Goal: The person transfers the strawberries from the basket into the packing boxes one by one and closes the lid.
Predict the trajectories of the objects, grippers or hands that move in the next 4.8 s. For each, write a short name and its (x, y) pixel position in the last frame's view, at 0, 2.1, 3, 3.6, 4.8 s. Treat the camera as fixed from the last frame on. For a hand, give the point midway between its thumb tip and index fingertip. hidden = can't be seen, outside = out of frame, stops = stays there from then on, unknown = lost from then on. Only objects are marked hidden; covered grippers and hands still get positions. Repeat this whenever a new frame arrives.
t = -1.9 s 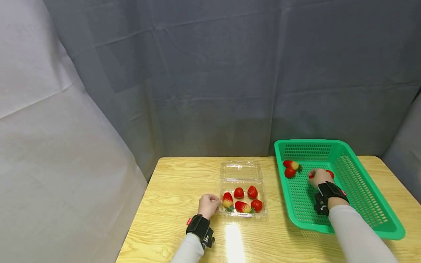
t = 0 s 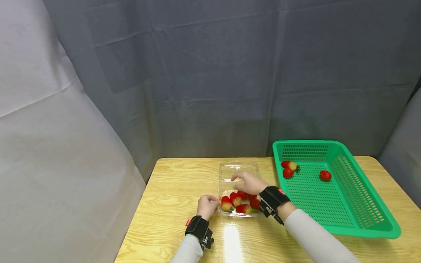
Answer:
red strawberry: (325, 176) hidden (236, 175) (229, 192) (231, 193)

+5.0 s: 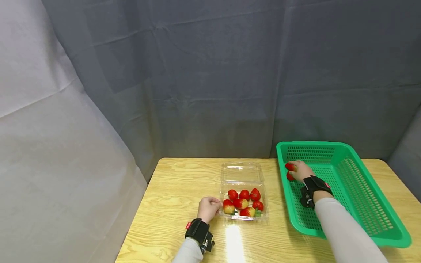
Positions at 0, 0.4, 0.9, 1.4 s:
red strawberry: (290, 176) (293, 178) (296, 173) (258, 155)

